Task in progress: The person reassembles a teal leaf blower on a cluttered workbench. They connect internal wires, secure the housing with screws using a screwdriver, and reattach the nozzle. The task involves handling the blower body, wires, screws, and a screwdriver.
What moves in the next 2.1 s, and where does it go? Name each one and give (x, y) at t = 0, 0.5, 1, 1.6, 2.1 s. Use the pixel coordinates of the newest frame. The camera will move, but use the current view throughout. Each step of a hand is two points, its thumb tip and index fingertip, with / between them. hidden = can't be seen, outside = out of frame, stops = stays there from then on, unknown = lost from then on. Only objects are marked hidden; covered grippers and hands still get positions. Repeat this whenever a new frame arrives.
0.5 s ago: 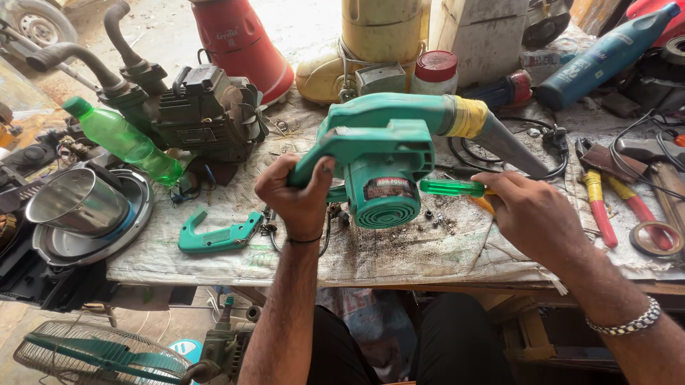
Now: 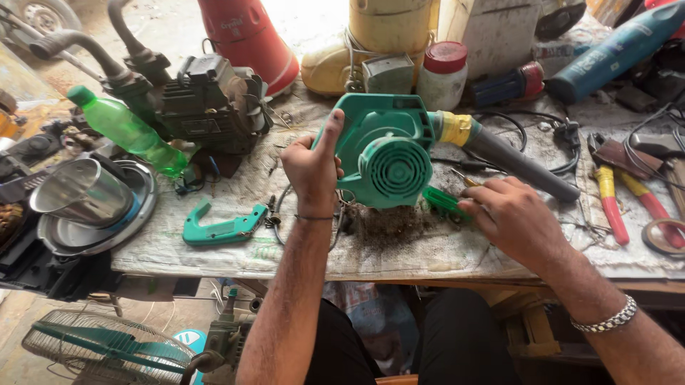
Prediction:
teal leaf blower: (387, 153) (383, 157) (383, 158) (377, 159) (374, 159)
green-handled screwdriver: (454, 207) (465, 195) (475, 201) stops
left hand: (334, 115)/(330, 155) (330, 112)/(334, 144) (327, 117)/(332, 140) (312, 135)/(329, 153) (311, 141)/(324, 154)
right hand: (464, 207)/(470, 194) (469, 199)/(482, 178) (501, 161)/(500, 148) (427, 221)/(429, 213) (532, 202)/(527, 185)

